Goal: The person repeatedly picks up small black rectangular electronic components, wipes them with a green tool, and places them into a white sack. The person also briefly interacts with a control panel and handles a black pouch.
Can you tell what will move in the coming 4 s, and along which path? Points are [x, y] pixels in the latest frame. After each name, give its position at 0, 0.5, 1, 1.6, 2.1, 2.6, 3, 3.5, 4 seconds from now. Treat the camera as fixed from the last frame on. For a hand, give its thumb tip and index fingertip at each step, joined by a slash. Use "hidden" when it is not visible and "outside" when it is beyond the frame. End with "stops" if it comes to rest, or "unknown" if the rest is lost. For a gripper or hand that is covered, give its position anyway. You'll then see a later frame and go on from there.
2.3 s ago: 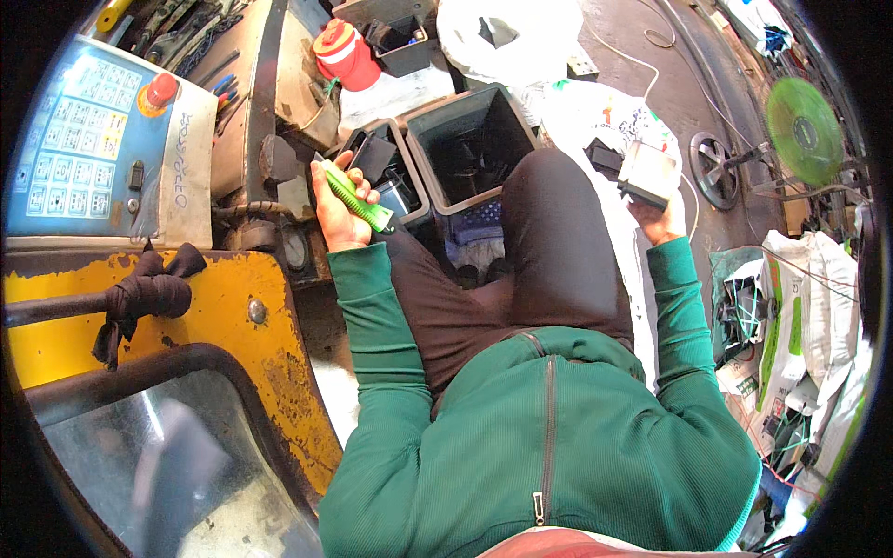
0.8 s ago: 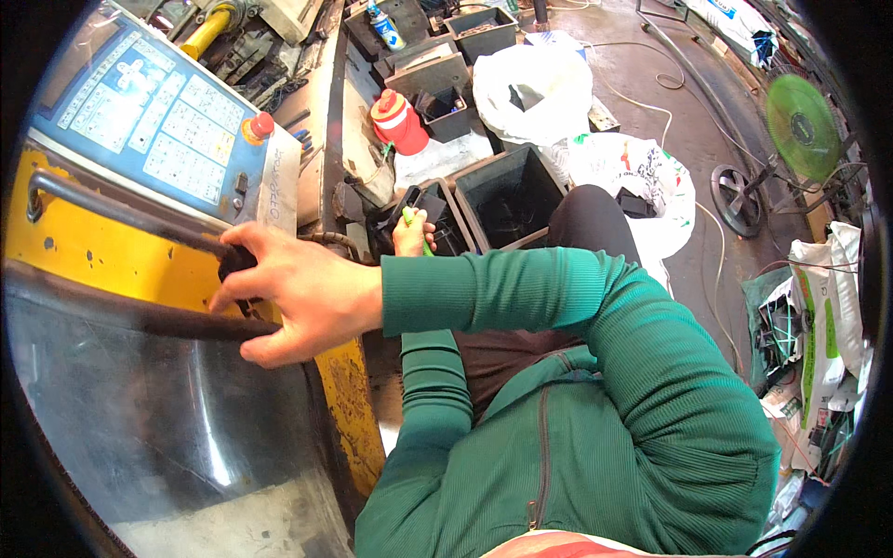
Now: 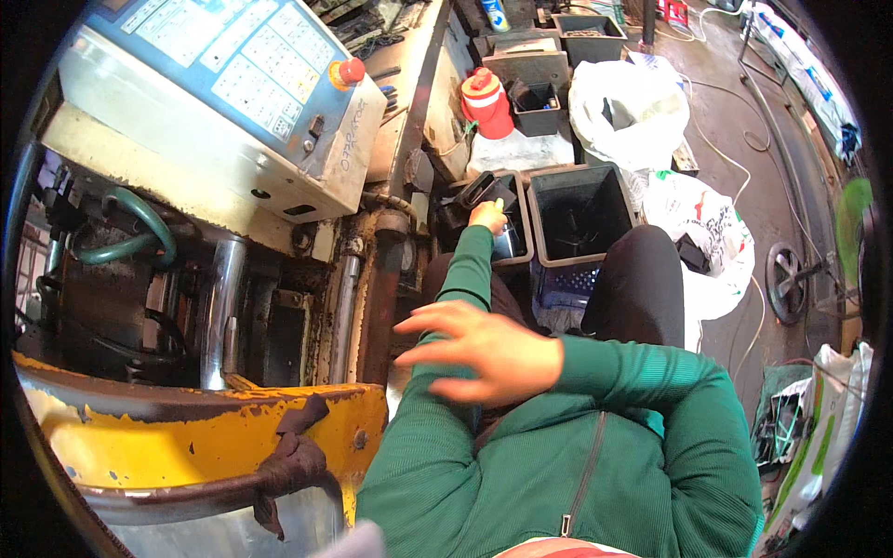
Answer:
green utility knife: [518, 183] [543, 162] [592, 155] [624, 154] [639, 159] [678, 127] [645, 139] [649, 134] [564, 179]
tangled clump of dark plastic scrap: hidden hidden [359, 52] [360, 54] [375, 54] outside [595, 26] hidden hidden
left hand: [506, 217]/[503, 214] [545, 132]/[546, 143] [405, 49]/[385, 46] [385, 57]/[365, 55] [373, 51]/[365, 52] outside [580, 8]/[579, 15] [564, 122]/[556, 122] [579, 189]/[574, 196]
right hand: [448, 383]/[413, 358] [536, 197]/[532, 181] [578, 169]/[572, 171] [608, 164]/[603, 167] [623, 169]/[619, 168] [650, 133]/[654, 126] [629, 134]/[628, 137] [628, 133]/[628, 132] [554, 206]/[551, 212]

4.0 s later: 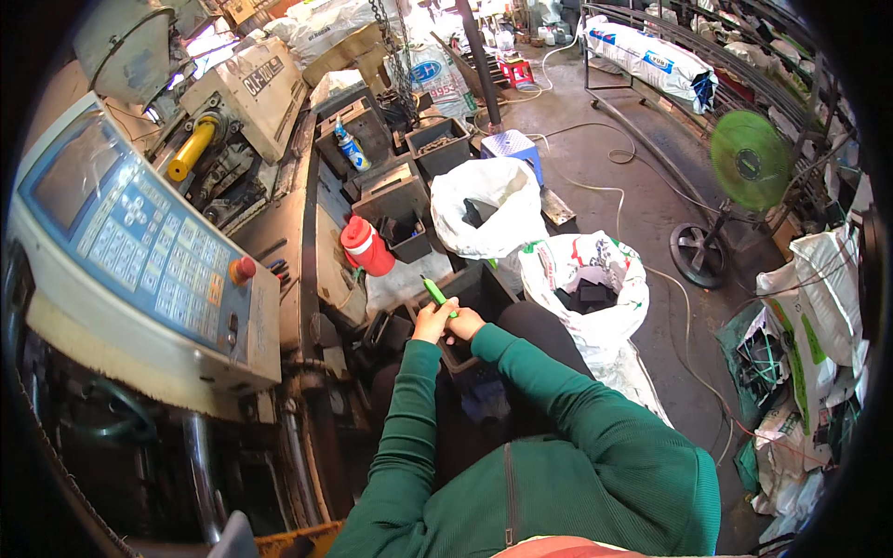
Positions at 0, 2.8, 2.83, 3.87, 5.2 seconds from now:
green utility knife: [438, 296] [480, 342] [486, 341] stops
right hand: [439, 321]/[439, 327] [476, 365]/[473, 371] stops

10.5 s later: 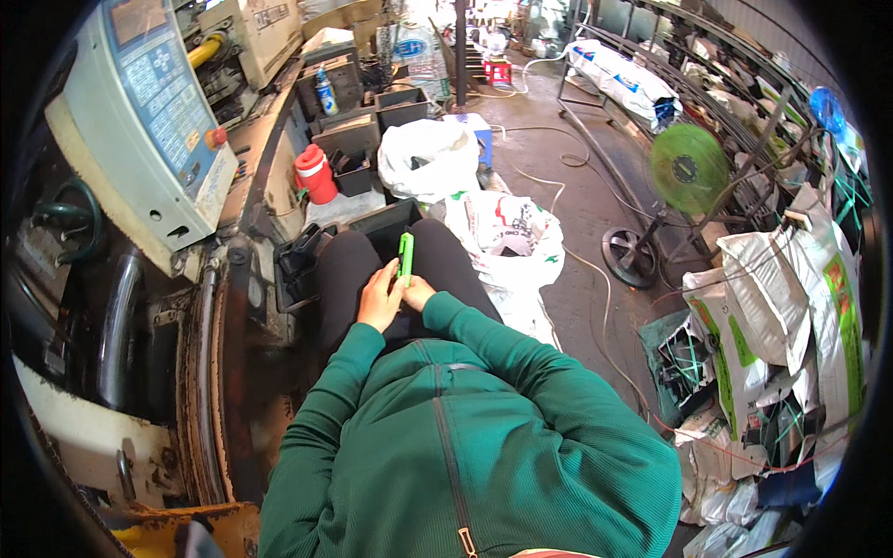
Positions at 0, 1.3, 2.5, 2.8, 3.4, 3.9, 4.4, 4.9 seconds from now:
green utility knife: [406, 258] [380, 260] [389, 264] stops
left hand: [402, 281]/[395, 262] [388, 275]/[376, 256] stops
right hand: [390, 286]/[383, 281] [397, 313]/[398, 290] outside [569, 532]/outside outside outside [531, 538]/[241, 536] outside

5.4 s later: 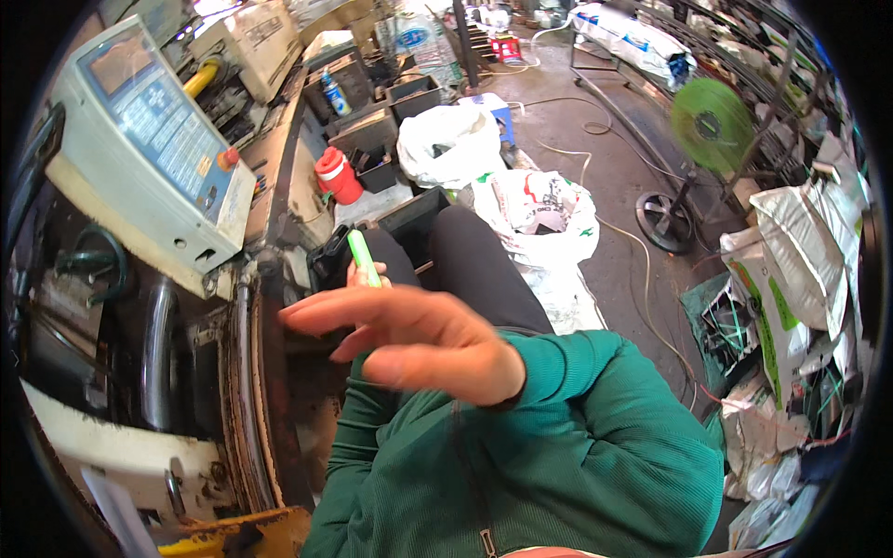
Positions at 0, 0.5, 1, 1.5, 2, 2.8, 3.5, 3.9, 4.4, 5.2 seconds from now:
green utility knife: [363, 259] [443, 229] [459, 226] [451, 238] [450, 236] [437, 241] [429, 241] [432, 236] [466, 207] [465, 255]
black molded plastic cases joined by a runner: hidden hidden hidden hidden hidden hidden hidden hidden [412, 275] [429, 290]
left hand: [366, 264]/[373, 255] [436, 262]/[420, 219] [46, 286]/[39, 289] [70, 391]/[74, 398] [72, 366]/[73, 371] [71, 369]/[73, 372] [68, 349]/[68, 353] [43, 294]/[38, 306] [385, 285]/[385, 276] [229, 263]/[237, 248]
right hand: [375, 377]/[313, 306] [440, 237]/[409, 238] [443, 229]/[437, 226] [435, 243]/[431, 248] [436, 242]/[433, 249] [423, 252]/[422, 263] [418, 251]/[417, 262] [419, 251]/[416, 257] [441, 237]/[434, 234] [453, 280]/[459, 280]

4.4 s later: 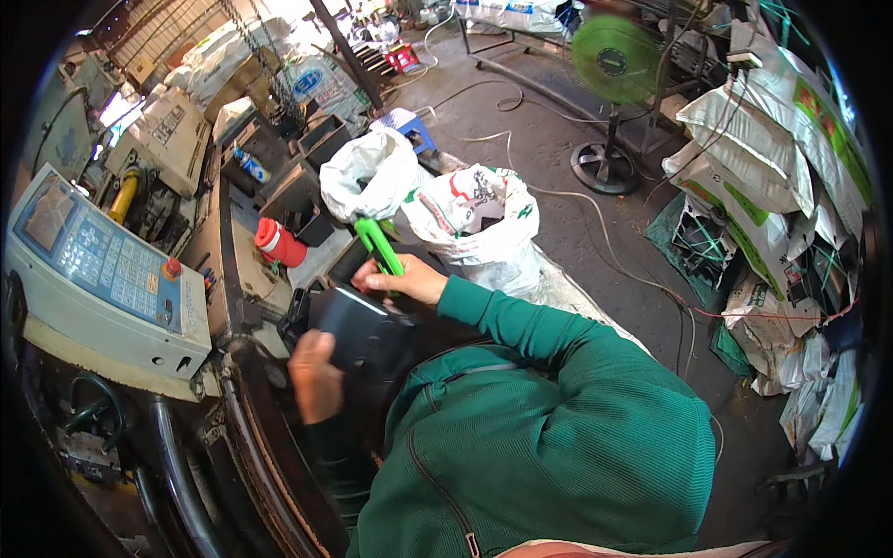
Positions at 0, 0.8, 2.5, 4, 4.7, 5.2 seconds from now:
green utility knife: [380, 250] [402, 289] [411, 284] [371, 343] [375, 317] [399, 303]
black molded plastic cases joined by a runner: [356, 332] [383, 334] [391, 336] [426, 340] [420, 327] [415, 331]
left hand: [335, 351]/[332, 342] [197, 385]/[198, 367] [111, 290]/[120, 260] [400, 343]/[395, 329] [391, 289]/[408, 292] [419, 284]/[422, 285]
right hand: [367, 287]/[361, 285] [401, 317]/[408, 313] [408, 307]/[414, 308] [448, 332]/[433, 320] [465, 313]/[439, 288] [462, 319]/[434, 303]

